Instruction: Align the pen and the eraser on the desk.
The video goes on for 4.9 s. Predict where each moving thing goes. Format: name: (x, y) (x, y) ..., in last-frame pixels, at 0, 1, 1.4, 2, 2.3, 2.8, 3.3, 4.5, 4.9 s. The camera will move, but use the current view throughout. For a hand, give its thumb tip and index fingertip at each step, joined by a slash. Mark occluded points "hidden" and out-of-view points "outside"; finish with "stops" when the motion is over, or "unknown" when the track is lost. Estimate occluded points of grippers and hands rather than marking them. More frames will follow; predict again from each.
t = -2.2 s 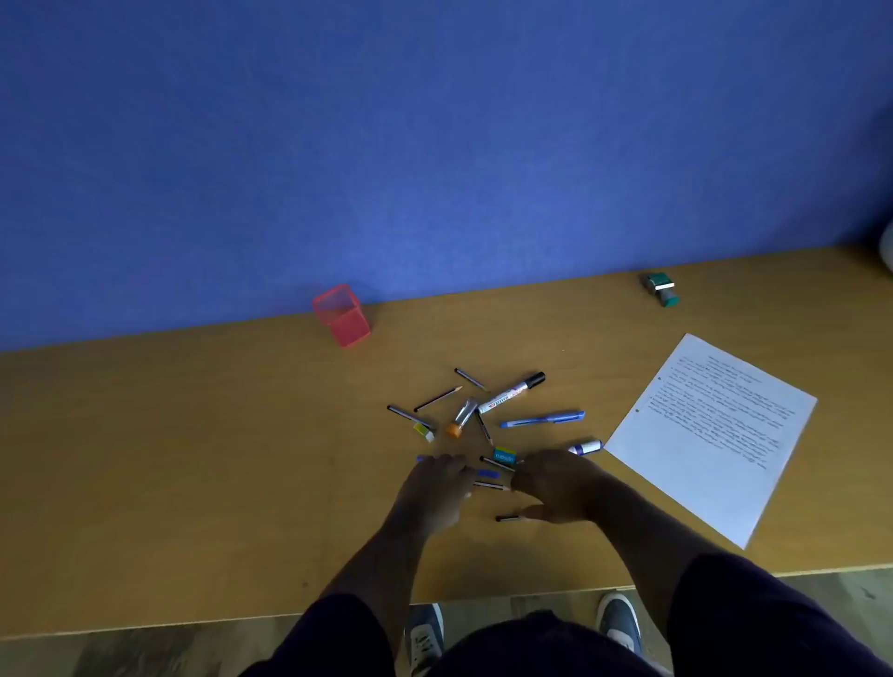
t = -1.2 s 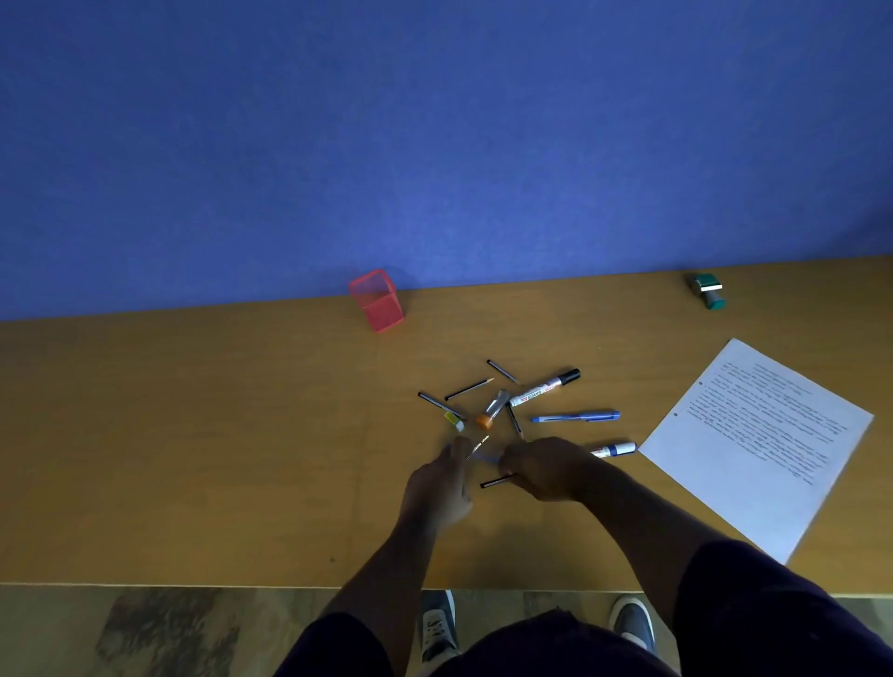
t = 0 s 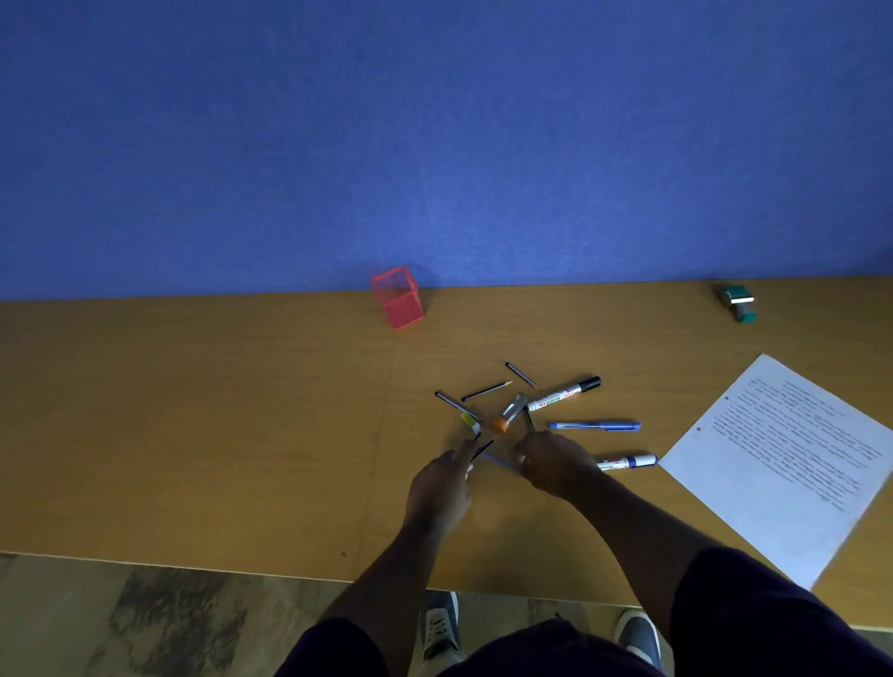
white marker with black cap: (564, 394) (564, 394) (564, 394) (564, 394) (564, 394) (564, 394) (564, 394) (550, 378) (487, 414)
white marker with blue cap: (617, 463) (617, 463) (628, 458) (544, 430) (466, 420) (435, 412) (417, 412) stops
blue pen: (594, 426) (594, 426) (594, 426) (594, 426) (594, 426) (594, 426) (588, 403) (421, 445) (421, 445)
blue pen: (502, 462) (460, 471) (456, 480) (449, 494) (421, 472) (375, 434) (368, 423) (339, 405) (339, 405)
black pencil: (458, 406) (458, 406) (458, 406) (438, 400) (397, 405) (360, 397) stops
black pencil: (529, 419) (529, 419) (529, 419) (518, 419) hidden hidden hidden (405, 378) (405, 378)
black pencil: (546, 463) (546, 463) (546, 463) (486, 470) (449, 486) (419, 462) stops
clear case with orange cap: (509, 413) (509, 413) (509, 413) (470, 415) (439, 418) (416, 414) (416, 414) (391, 412) (384, 407)
teal and yellow eraser: hidden hidden (549, 454) (481, 460) (439, 478) (400, 465) stops
left hand: (459, 481)/(476, 446) (458, 490)/(453, 449) (491, 471)/(485, 429) (455, 470)/(468, 422) (417, 477)/(434, 424) (412, 472)/(398, 426) (403, 477)/(384, 443) (404, 460)/(399, 428) (393, 453)/(383, 423)
right hand: (522, 465)/(524, 466) (499, 481)/(490, 453) (553, 474)/(555, 439) (511, 459)/(488, 448) (463, 474)/(441, 465) (466, 466)/(425, 443) (586, 423)/(582, 397) (568, 396)/(545, 374) (487, 415)/(480, 397)

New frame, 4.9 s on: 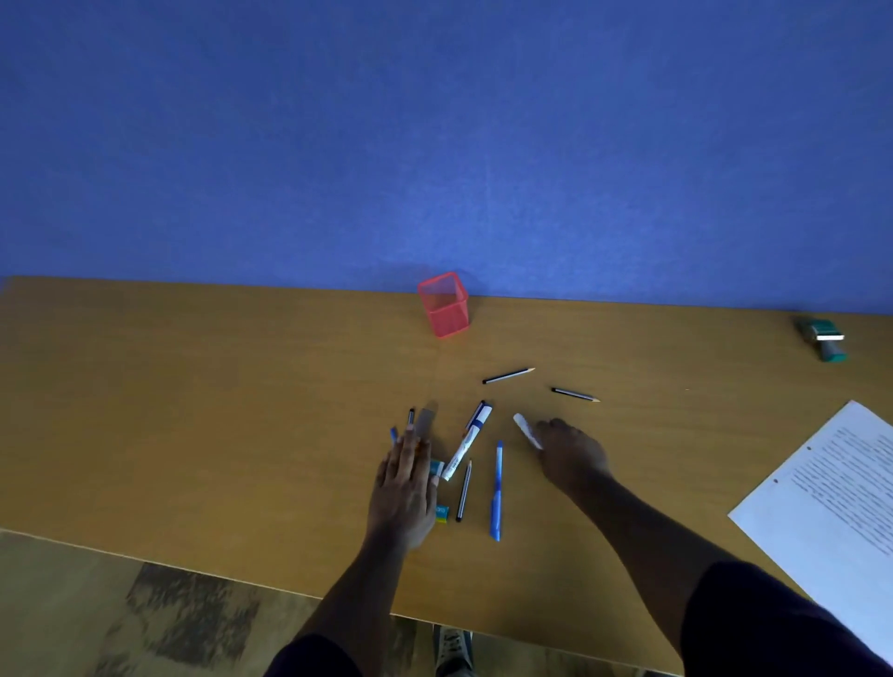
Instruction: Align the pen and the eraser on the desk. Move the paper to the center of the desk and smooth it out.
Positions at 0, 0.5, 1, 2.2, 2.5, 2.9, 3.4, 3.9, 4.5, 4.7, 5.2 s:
white marker with black cap: (537, 442) (499, 463) (499, 463) (473, 462) stops
white marker with blue cap: (467, 442) (478, 417) hidden (451, 438) stops
black pencil: (508, 375) (508, 375) (506, 374) (426, 381) hidden hidden hidden hidden (428, 388) stops
black pencil: (575, 395) (580, 397) (530, 406) (474, 421) stops
clear case with orange cap: (424, 422) hidden hidden hidden (438, 438) stops
left hand: (433, 475)/(423, 439) (479, 442)/(476, 406) (514, 412)/(490, 383) (451, 409)/(435, 398) (456, 353)/(445, 309) (448, 322)/(447, 305) (445, 311)/(446, 314) (460, 330)/(455, 311) (610, 433)/(589, 428) (674, 474)/(649, 461) (784, 521)/(742, 488)
right hand: (536, 443)/(528, 421) (551, 424)/(541, 402) (549, 442)/(534, 419) (463, 482)/(473, 432) (465, 459)/(474, 421) (487, 395)/(485, 376) (465, 351)/(452, 304) (472, 348)/(460, 322) (686, 458)/(691, 432) (771, 507)/(788, 488) outside

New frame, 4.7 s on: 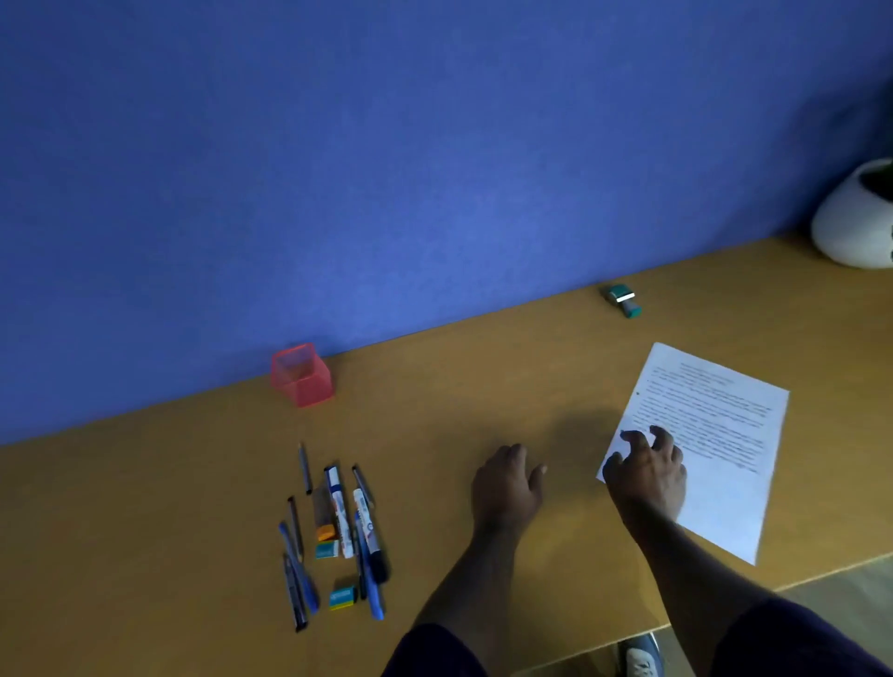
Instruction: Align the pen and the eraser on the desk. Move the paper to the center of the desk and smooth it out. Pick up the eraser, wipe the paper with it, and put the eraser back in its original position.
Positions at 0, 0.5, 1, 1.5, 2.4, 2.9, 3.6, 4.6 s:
handwritten paper sheet: (703, 444) (703, 444) (694, 445) (646, 428) (507, 443) (511, 448) (508, 441) (508, 441)
left hand: (542, 463)/(523, 458) (638, 466)/(603, 450) (653, 475)/(611, 458) (594, 453)/(588, 458) (473, 506)/(453, 500) (490, 523)/(464, 451) (497, 472)/(470, 447) (619, 331)/(619, 291)
right hand: (623, 459)/(632, 437) (726, 485)/(784, 501) (739, 493)/(776, 499) (675, 461)/(711, 454) (573, 462)/(570, 439) (568, 470)/(545, 419) (545, 461)/(535, 430) (644, 298)/(650, 295)

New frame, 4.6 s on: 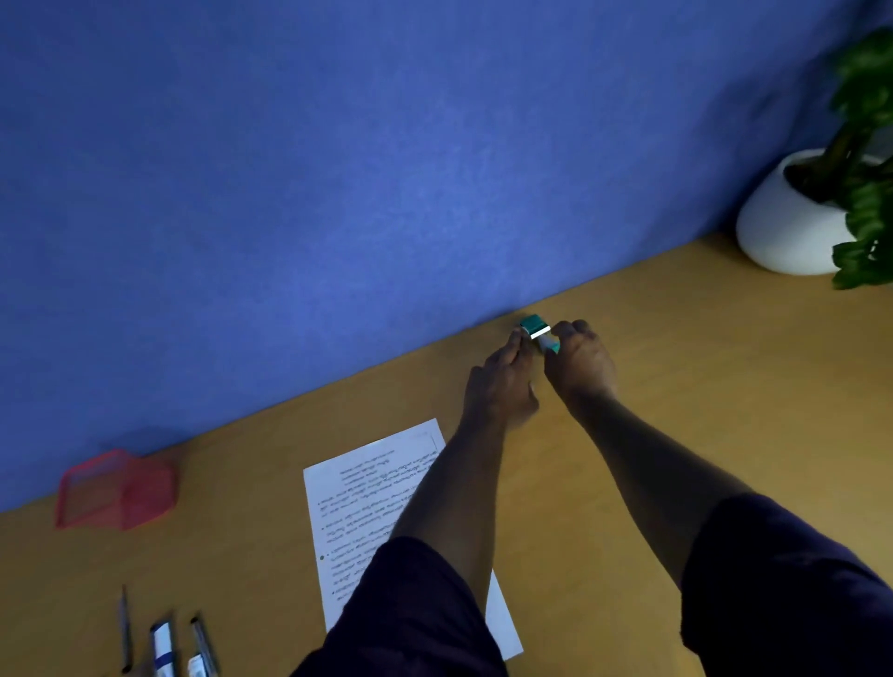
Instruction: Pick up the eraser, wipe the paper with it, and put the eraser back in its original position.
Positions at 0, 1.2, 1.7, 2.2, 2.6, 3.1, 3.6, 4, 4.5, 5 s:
teal and grey stamp: (540, 334) (520, 368) (466, 473) (439, 560) (453, 606) (454, 617) (444, 606) (439, 617) (447, 606) (443, 616)
left hand: (527, 384)/(524, 333) (500, 384)/(505, 366) (467, 495)/(460, 489) (438, 587)/(432, 567) (456, 631)/(447, 622) (461, 649)/(448, 627) (449, 623)/(445, 613) (438, 640)/(444, 644) (447, 632)/(455, 624) (457, 644)/(455, 653)
right hand: (552, 342)/(560, 335) (519, 370)/(528, 371) (451, 460)/(462, 458) (401, 577)/(427, 552) (432, 614)/(445, 614) (427, 615)/(453, 617) (431, 614)/(455, 614) (419, 622)/(454, 635) (436, 616)/(464, 613) (433, 621)/(465, 622)

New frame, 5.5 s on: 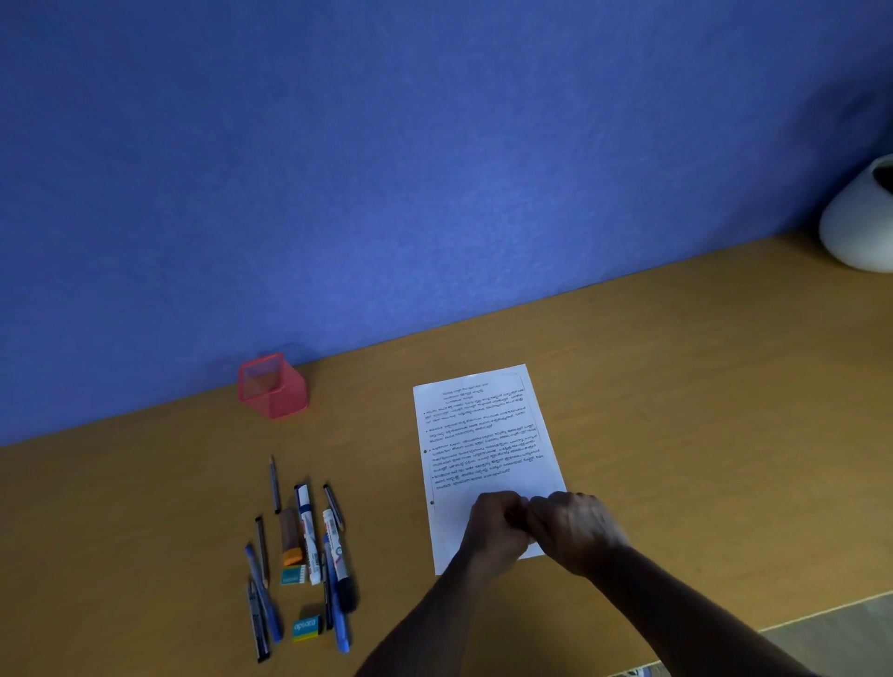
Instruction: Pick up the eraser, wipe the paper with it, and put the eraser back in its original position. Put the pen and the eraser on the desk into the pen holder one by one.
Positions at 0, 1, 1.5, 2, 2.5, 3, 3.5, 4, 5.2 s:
teal and grey stamp: (520, 514) (516, 471) (554, 404) (591, 342) (599, 318) stops
left hand: (538, 530)/(544, 527) (529, 480)/(524, 477) (547, 427)/(557, 401) (599, 380)/(593, 340) (611, 362)/(594, 314) (590, 354)/(593, 310) (546, 412)/(548, 402) (487, 509)/(463, 480) (264, 512)/(263, 514)
right hand: (528, 509)/(551, 532) (520, 453)/(535, 472) (569, 417)/(564, 406) (590, 365)/(605, 349) (604, 333)/(614, 318) (608, 324)/(604, 322) (577, 404)/(580, 383) (534, 491)/(548, 463) (329, 528)/(331, 517)

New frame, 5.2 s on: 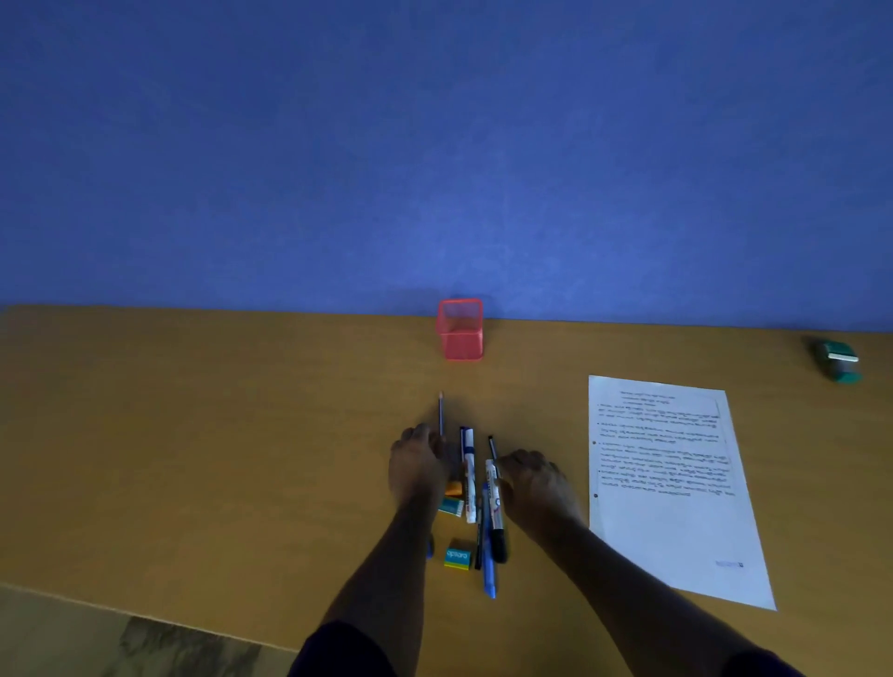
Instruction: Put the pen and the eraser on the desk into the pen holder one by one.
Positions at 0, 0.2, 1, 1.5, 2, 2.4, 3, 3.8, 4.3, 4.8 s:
white marker with black cap: (495, 510) (495, 510) (495, 510) (501, 511) (506, 493) (468, 365) (466, 305) (455, 294) (469, 318) (469, 315)
white marker with blue cap: (470, 475) (470, 475) (470, 473) (506, 425) (519, 400) (505, 296) (483, 297) (478, 307) (484, 308) (470, 328)
left hand: (440, 438)/(435, 439) (445, 430)/(435, 437) (455, 423)/(451, 428) (501, 483)/(477, 502) (517, 488)/(498, 497) (457, 363)/(456, 370) (470, 299)/(470, 299) (459, 295)/(450, 298) (473, 315)/(470, 318) (462, 353)/(459, 350)
right hand: (498, 476)/(497, 466) (493, 458)/(498, 455) (460, 457)/(480, 452) (507, 414)/(516, 423) (520, 390)/(528, 387) (515, 281)/(522, 283) (483, 305)/(479, 302) (477, 310)/(475, 312) (482, 309)/(482, 305) (496, 346)/(496, 331)

